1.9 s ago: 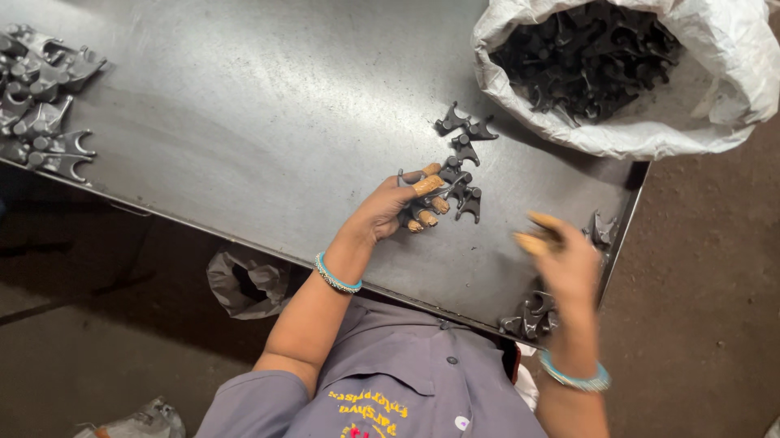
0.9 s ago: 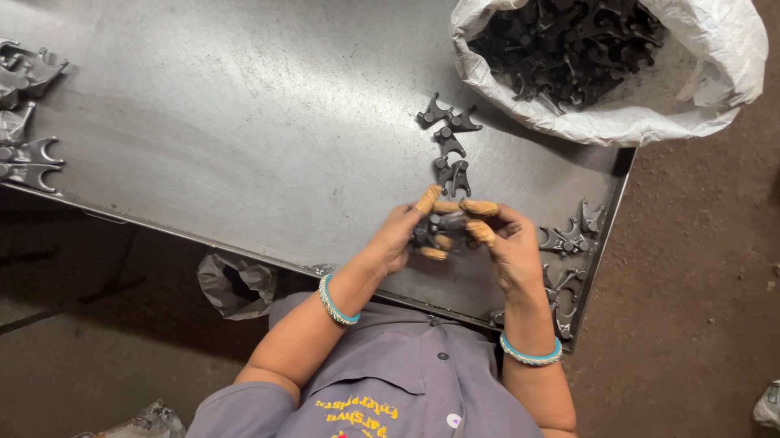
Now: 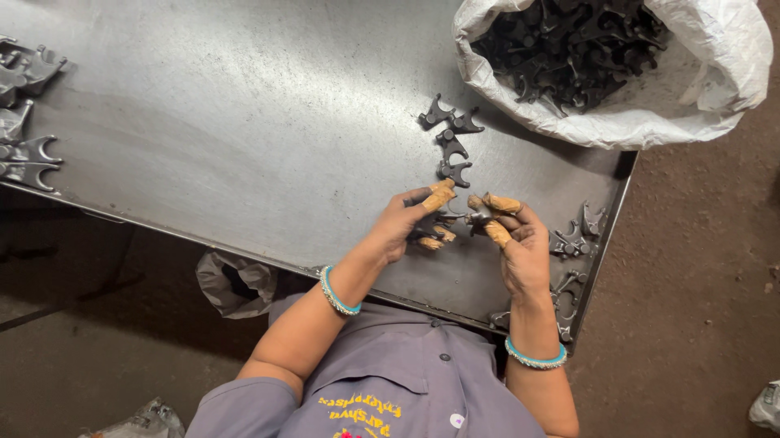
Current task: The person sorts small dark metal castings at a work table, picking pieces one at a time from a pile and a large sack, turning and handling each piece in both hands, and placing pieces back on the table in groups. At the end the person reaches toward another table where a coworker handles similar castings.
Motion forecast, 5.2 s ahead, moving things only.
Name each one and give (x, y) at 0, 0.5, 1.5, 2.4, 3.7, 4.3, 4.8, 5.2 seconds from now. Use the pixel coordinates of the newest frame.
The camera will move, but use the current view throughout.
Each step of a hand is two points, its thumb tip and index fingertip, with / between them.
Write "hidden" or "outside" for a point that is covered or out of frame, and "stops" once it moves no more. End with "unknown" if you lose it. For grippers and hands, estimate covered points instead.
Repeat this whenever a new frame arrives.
handful of dark metal castings: (427, 226) (390, 209) hidden hidden hidden hidden hidden hidden
dark forked metal casting: (475, 221) (398, 201) hidden hidden hidden hidden hidden hidden
dark forked metal casting: (451, 145) (451, 145) hidden (475, 221) (399, 181) (428, 197) hidden hidden
dark forked metal casting: (464, 123) (464, 123) hidden (455, 184) (459, 192) (488, 225) (479, 216) (431, 221)
left hand: (439, 198)/(450, 190) (387, 167)/(417, 177) (622, 11)/outside (429, 189)/(469, 164) (421, 173)/(423, 167) (449, 201)/(446, 187) (461, 221)/(467, 229) (426, 187)/(449, 209)
right hand: (488, 225)/(493, 201) (449, 186)/(449, 162) (625, 49)/(647, 17) (481, 232)/(485, 206) (445, 205)/(467, 181) (504, 236)/(511, 210) (492, 223)/(485, 217) (459, 227)/(466, 211)

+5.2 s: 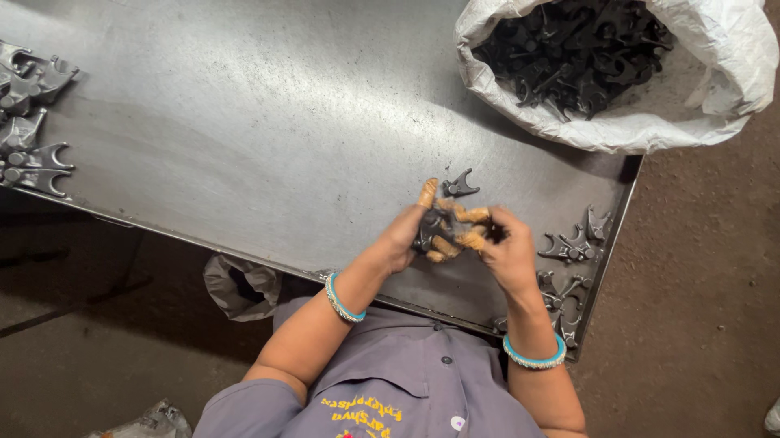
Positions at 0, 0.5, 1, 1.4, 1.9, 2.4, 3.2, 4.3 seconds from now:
dark forked metal casting: (459, 185) (467, 196) (477, 232) (482, 224) (489, 231) (476, 237) hidden hidden
dark forked metal casting: (557, 248) (557, 248) (557, 248) (557, 248) (557, 248) (557, 248) (553, 250) (484, 257)
left hand: (429, 192)/(452, 214) (417, 190)/(424, 185) (449, 220)/(457, 221) (450, 222)/(463, 226) (446, 210)/(457, 227) (466, 211)/(475, 225) (494, 194)/(493, 168) (466, 254)/(473, 242)
right hand: (462, 231)/(469, 216) (460, 211)/(468, 183) (493, 243)/(495, 211) (497, 232)/(487, 225) (488, 241)/(493, 225) (475, 258)/(490, 236) (553, 260)/(566, 240) (474, 271)/(514, 236)

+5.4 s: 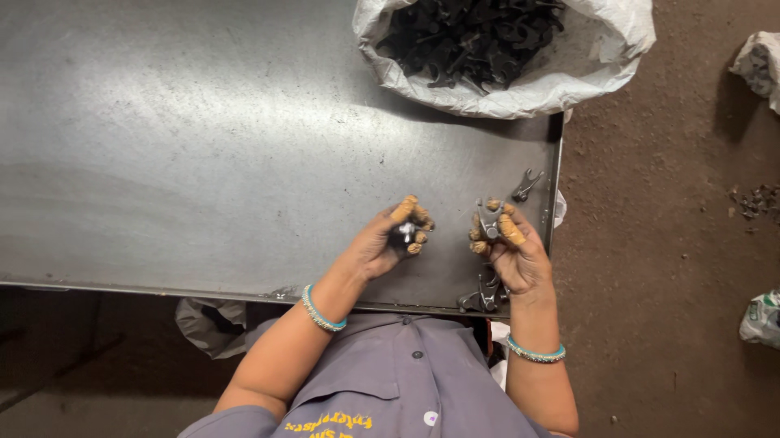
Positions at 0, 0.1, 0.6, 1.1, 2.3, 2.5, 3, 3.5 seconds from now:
dark forked metal casting: (406, 232) (403, 238) (400, 248) (408, 250) hidden hidden hidden hidden
dark forked metal casting: (490, 221) (483, 221) (474, 228) hidden hidden hidden hidden hidden
small pile of forked metal castings: (486, 291) (486, 291) (486, 291) (486, 291) (486, 291) (486, 291) (486, 291) (533, 291)
left hand: (409, 201)/(420, 213) (414, 203)/(428, 214) (416, 213)/(431, 215) (417, 220)/(431, 235) (512, 297)/(519, 268) (482, 252)/(482, 226) (455, 304)/(474, 253) (485, 288)/(503, 223)
right hand: (507, 223)/(496, 208) (497, 220)/(481, 205) (485, 222)/(470, 211) (509, 193)/(549, 167) (519, 262)/(498, 239) (571, 320)/(583, 309) (534, 401)/(567, 399) (558, 295)/(583, 273)

